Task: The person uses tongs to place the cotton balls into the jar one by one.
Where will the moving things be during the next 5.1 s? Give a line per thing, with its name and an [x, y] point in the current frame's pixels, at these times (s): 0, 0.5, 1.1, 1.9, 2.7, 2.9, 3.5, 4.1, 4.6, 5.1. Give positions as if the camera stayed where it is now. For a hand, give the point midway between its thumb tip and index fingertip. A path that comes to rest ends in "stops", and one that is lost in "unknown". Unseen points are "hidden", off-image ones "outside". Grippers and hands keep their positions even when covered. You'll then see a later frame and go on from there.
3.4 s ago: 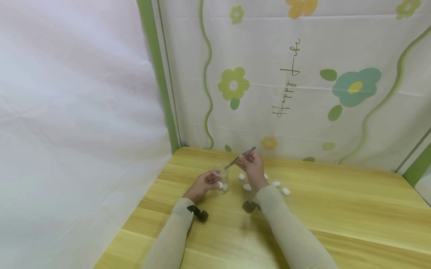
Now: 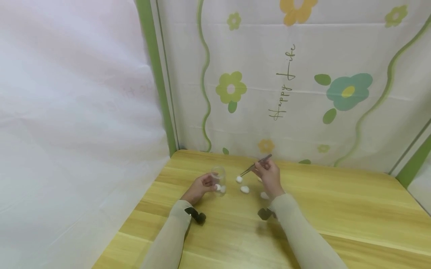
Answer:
metal tweezers: [256, 164] [258, 170] [257, 173] [256, 176] [256, 177] [256, 177] [259, 175] [263, 170] stops
white cotton ball: [244, 190] [244, 190] [244, 190] [244, 190] [245, 189] [245, 189] [246, 187] [248, 181] [248, 178] [245, 177]
right hand: [257, 163] [260, 168] [259, 173] [257, 174] [256, 176] [256, 177] [260, 174] [264, 171] [264, 167] [263, 166]

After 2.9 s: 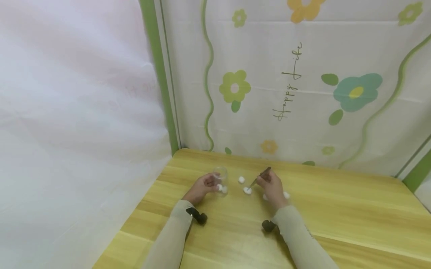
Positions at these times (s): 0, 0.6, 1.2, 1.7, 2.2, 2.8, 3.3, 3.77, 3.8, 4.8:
metal tweezers: [259, 178] [262, 176] [266, 172] [268, 169] [265, 169] [264, 164] [265, 160] [265, 159] [265, 158] [258, 155]
white cotton ball: [248, 191] [249, 188] [251, 183] [251, 179] [248, 179] [246, 175] [246, 170] [247, 170] [247, 169] [240, 166]
right hand: [259, 178] [263, 175] [267, 172] [268, 169] [266, 168] [265, 163] [265, 160] [265, 158] [264, 156] [258, 152]

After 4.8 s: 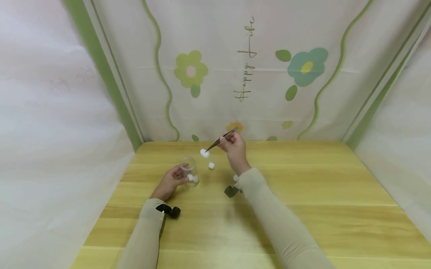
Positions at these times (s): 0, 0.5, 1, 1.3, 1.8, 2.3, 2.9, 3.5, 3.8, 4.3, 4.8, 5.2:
metal tweezers: [221, 140] [218, 141] [214, 144] [211, 145] [208, 145] [206, 147] [205, 150] [204, 154] [205, 154] [205, 154] [204, 152] [207, 150]
white cotton ball: [205, 153] [201, 155] [197, 159] [194, 160] [191, 160] [189, 162] [189, 165] [189, 169] [192, 181] stops
right hand: [221, 137] [218, 139] [213, 142] [210, 143] [207, 143] [205, 145] [204, 149] [204, 152] [204, 152] [204, 153] [204, 150] [206, 148]

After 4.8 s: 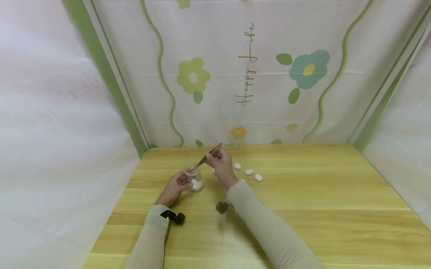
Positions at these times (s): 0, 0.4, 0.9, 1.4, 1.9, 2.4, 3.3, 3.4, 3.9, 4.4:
metal tweezers: [207, 157] [209, 155] [213, 155] [219, 155] [224, 156] [230, 158] [240, 159] [241, 160] [247, 161] [252, 162]
right hand: [207, 154] [209, 153] [214, 153] [218, 153] [224, 154] [232, 155] [241, 157] [242, 157] [248, 159] [254, 160]

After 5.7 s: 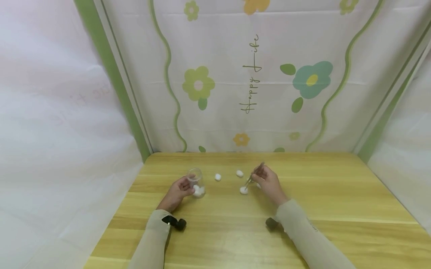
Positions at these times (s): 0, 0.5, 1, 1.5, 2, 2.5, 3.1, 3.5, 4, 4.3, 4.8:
metal tweezers: [254, 176] [253, 177] [254, 177] [255, 176] [257, 173] [257, 171] [258, 165] [257, 159] [251, 153] [247, 152] [242, 150]
white cotton ball: [244, 191] [244, 191] [244, 191] [245, 190] [246, 189] [246, 186] [247, 180] [245, 175] [238, 170] [235, 169] [229, 167]
right hand: [254, 174] [253, 176] [254, 177] [254, 176] [257, 173] [257, 171] [258, 164] [257, 157] [250, 153] [247, 152] [241, 151]

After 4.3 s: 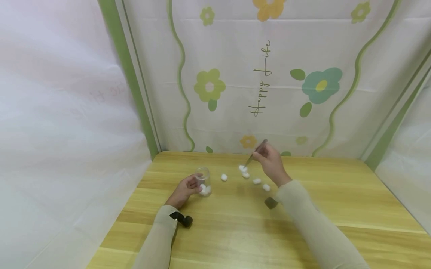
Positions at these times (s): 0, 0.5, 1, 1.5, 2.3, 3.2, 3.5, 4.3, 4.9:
metal tweezers: [255, 153] [250, 151] [243, 149] [235, 148] [223, 146] [214, 151] [214, 153] [212, 155] [212, 157]
white cotton ball: [243, 169] [238, 167] [231, 165] [223, 164] [212, 163] [204, 168] [204, 170] [202, 172] [203, 174]
right hand: [255, 153] [250, 151] [242, 149] [234, 148] [222, 145] [212, 152] [212, 153] [210, 155] [210, 157]

